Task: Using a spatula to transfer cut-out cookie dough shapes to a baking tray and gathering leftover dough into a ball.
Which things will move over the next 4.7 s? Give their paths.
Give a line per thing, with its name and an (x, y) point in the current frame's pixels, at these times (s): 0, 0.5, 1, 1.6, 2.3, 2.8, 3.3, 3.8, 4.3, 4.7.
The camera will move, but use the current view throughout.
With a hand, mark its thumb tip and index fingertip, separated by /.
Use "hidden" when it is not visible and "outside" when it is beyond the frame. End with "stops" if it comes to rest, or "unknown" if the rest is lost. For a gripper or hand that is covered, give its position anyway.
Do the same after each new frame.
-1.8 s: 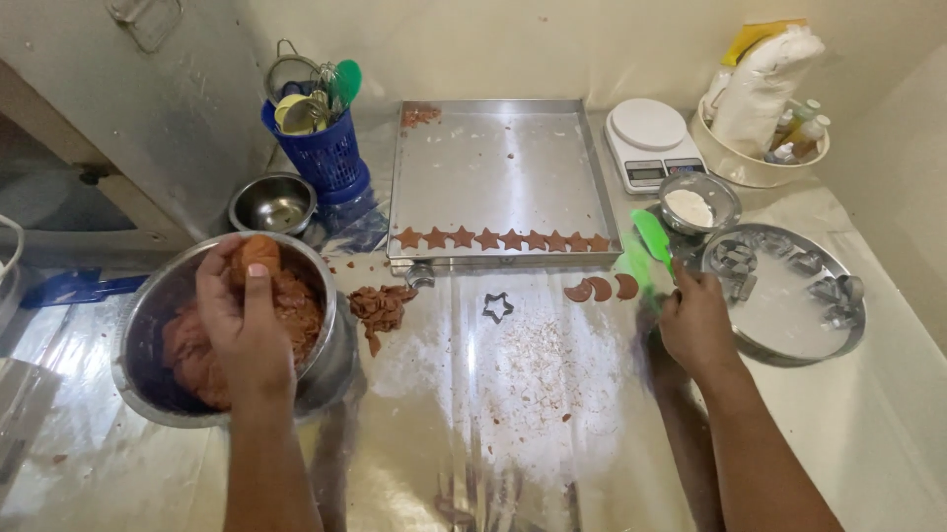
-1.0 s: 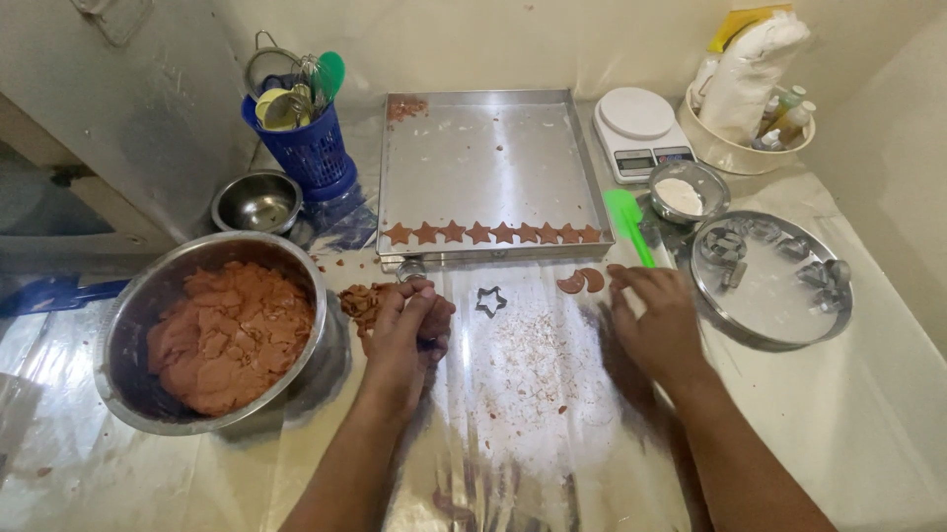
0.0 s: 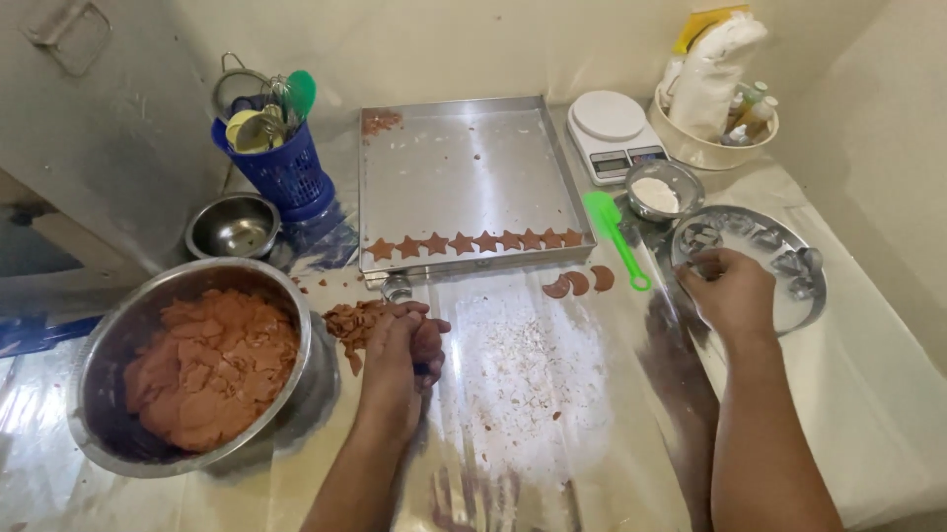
ball of brown cookie dough: (425, 340) (442, 350) (538, 335) (491, 373) (535, 331) (473, 359) (516, 349) (543, 337) (448, 346) (510, 354)
left hand: (414, 319)/(424, 314) (441, 316)/(454, 324) (553, 351)/(536, 284) (511, 346)/(506, 368) (510, 348)/(497, 304) (447, 308)/(479, 336) (536, 367)/(502, 293) (537, 363)/(526, 324) (435, 304)/(465, 342) (492, 379)/(503, 307)
right hand: (677, 269)/(692, 262) (643, 260)/(650, 259) (583, 285)/(522, 279) (572, 309)/(496, 299) (557, 293)/(524, 315) (505, 360)/(508, 294) (517, 322)/(497, 304) (526, 304)/(553, 322) (524, 311)/(480, 305) (507, 312)/(479, 317)

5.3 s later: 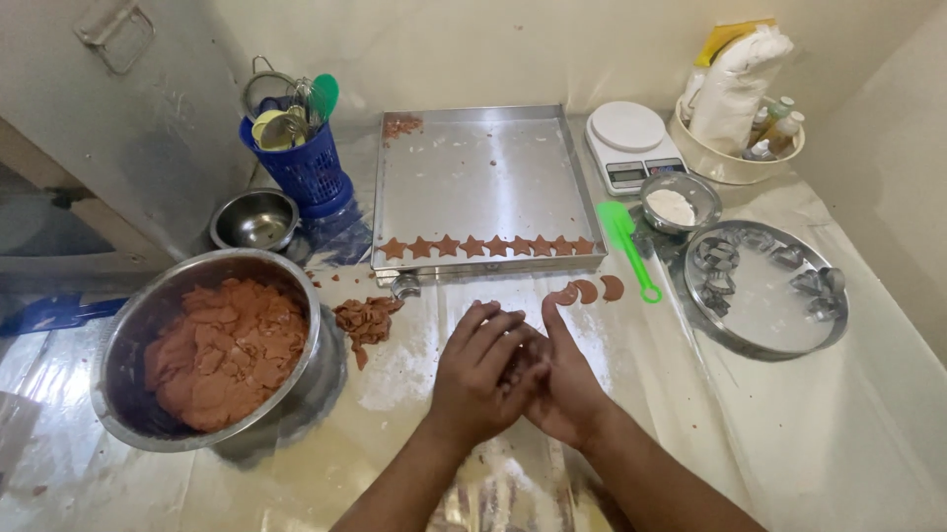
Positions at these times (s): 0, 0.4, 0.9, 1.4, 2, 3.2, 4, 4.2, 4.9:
ball of brown cookie dough: (513, 366) (490, 365) (535, 355) (497, 373) hidden (472, 365) (509, 327) (504, 328) (496, 353)
left hand: (545, 364)/(529, 331) (474, 323)/(498, 324) (481, 335)/(480, 290) (471, 317)/(501, 354) (460, 321)/(517, 306) (447, 300)/(498, 330) (527, 348)/(503, 288) (518, 342)/(497, 299) (517, 354)/(516, 322)
right hand: (549, 297)/(497, 332) (526, 317)/(486, 299) (539, 293)/(526, 333) (480, 378)/(483, 313) (465, 485)/(475, 366) (460, 397)/(464, 329) (522, 313)/(495, 312) (501, 350)/(504, 295) (493, 369)/(504, 291)

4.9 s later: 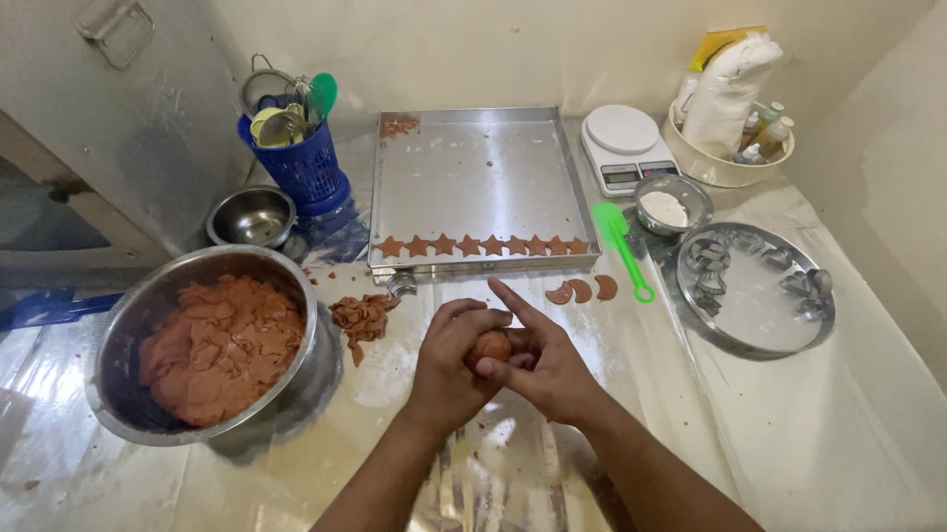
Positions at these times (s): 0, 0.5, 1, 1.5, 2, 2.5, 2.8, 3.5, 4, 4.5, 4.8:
ball of brown cookie dough: (490, 350) (488, 342) (482, 351) (495, 345) (486, 351) (520, 333) (552, 331) (472, 358) (531, 339) (468, 355) (503, 360)
left hand: (510, 351)/(510, 320) (514, 354)/(496, 320) (518, 351)/(504, 328) (518, 357)/(498, 306) (500, 344)/(494, 326) (531, 361)/(504, 302) (540, 371)/(509, 308) (457, 313)/(474, 340) (515, 364)/(507, 304) (439, 309)/(475, 338) (505, 355)/(504, 293)
right hand: (487, 367)/(498, 290) (478, 358)/(485, 296) (470, 370)/(471, 345) (487, 353)/(472, 334) (474, 354)/(477, 331) (512, 325)/(499, 323) (565, 272)/(546, 314) (493, 348)/(493, 301) (565, 286)/(527, 313) (537, 313)/(521, 296) (513, 309)/(478, 324)

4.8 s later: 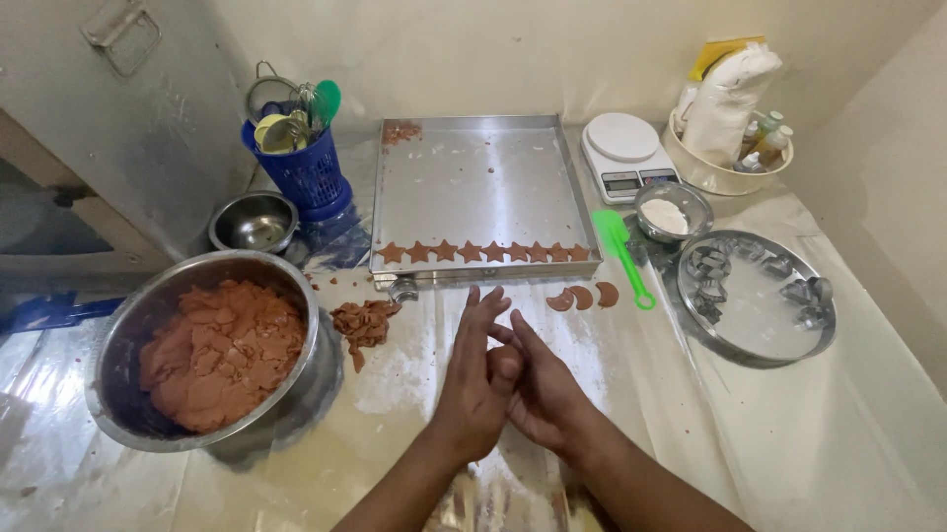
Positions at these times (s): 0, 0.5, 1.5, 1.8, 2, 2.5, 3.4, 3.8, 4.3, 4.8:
ball of brown cookie dough: (505, 365) (516, 351) (496, 340) (493, 354) (487, 369) (489, 366) (500, 348) (489, 357) (496, 359) (501, 357)
left hand: (507, 360)/(506, 298) (505, 356)/(510, 316) (502, 346)/(490, 308) (520, 356)/(502, 305) (515, 359)/(500, 350) (517, 361)/(509, 353) (517, 369)/(518, 321) (509, 357)/(496, 339) (521, 366)/(512, 345) (522, 373)/(510, 347)
right hand: (514, 314)/(479, 329) (515, 311)/(496, 306) (510, 327)/(481, 310) (492, 362)/(488, 303) (487, 382)/(487, 308) (487, 372)/(486, 307) (493, 352)/(504, 294) (481, 374)/(492, 306) (483, 379)/(493, 299) (482, 368)/(489, 298)

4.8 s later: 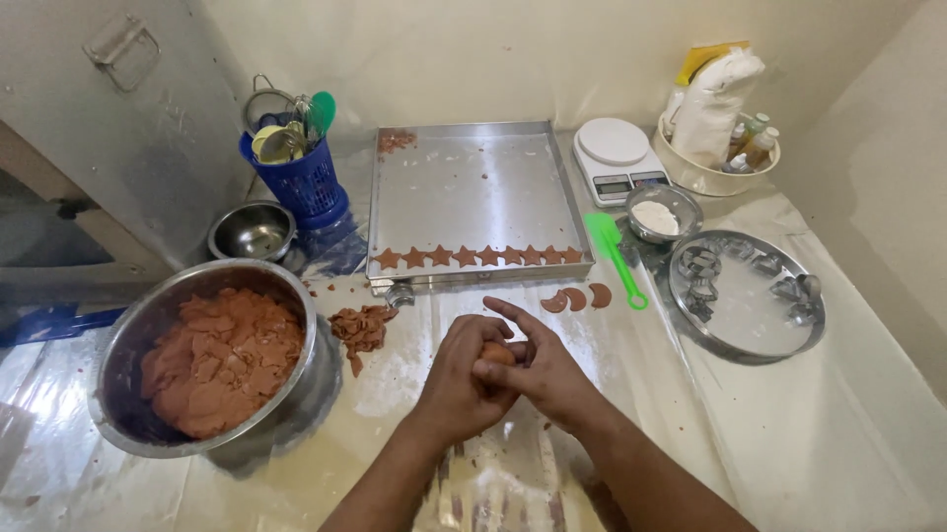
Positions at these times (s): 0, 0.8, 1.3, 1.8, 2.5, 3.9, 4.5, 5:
ball of brown cookie dough: (496, 359) (498, 354) (491, 359) (490, 341) (494, 377) (477, 375) stops
left hand: (516, 374)/(504, 348) (502, 383)/(513, 328) (511, 370)/(507, 339) (502, 374)/(492, 298) (488, 325)/(512, 311) (460, 315)/(503, 349) (456, 305)/(496, 358) (458, 311)/(488, 356)
right hand: (477, 369)/(483, 301) (488, 366)/(503, 284) (478, 383)/(488, 302) (495, 347)/(506, 289) (502, 349)/(484, 310) (464, 402)/(459, 352) (471, 401)/(460, 349) (472, 385)/(462, 344)

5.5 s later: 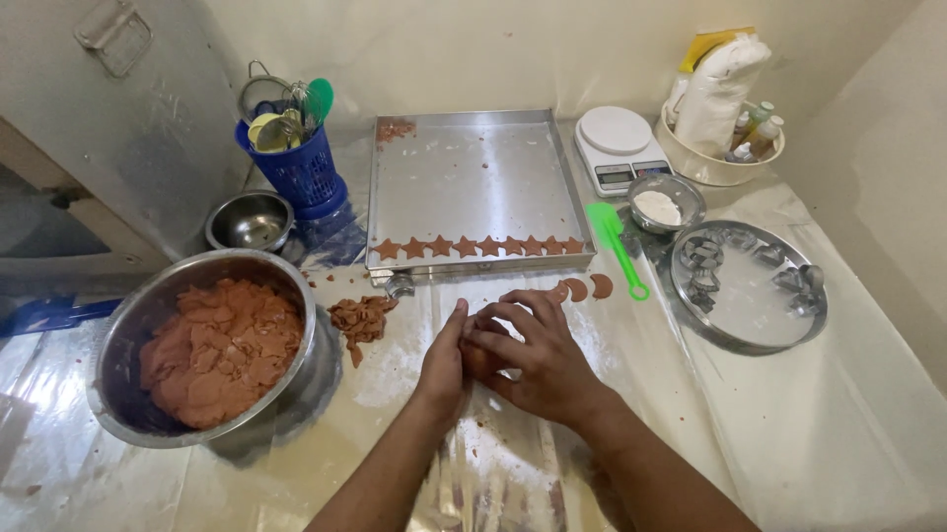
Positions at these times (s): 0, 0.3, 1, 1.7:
left hand: (465, 294)/(505, 332) (466, 294)/(508, 339) (456, 288)/(497, 337) (450, 300)/(482, 339)
right hand: (475, 364)/(467, 336) (474, 364)/(468, 331) (471, 373)/(463, 332) (465, 391)/(459, 332)

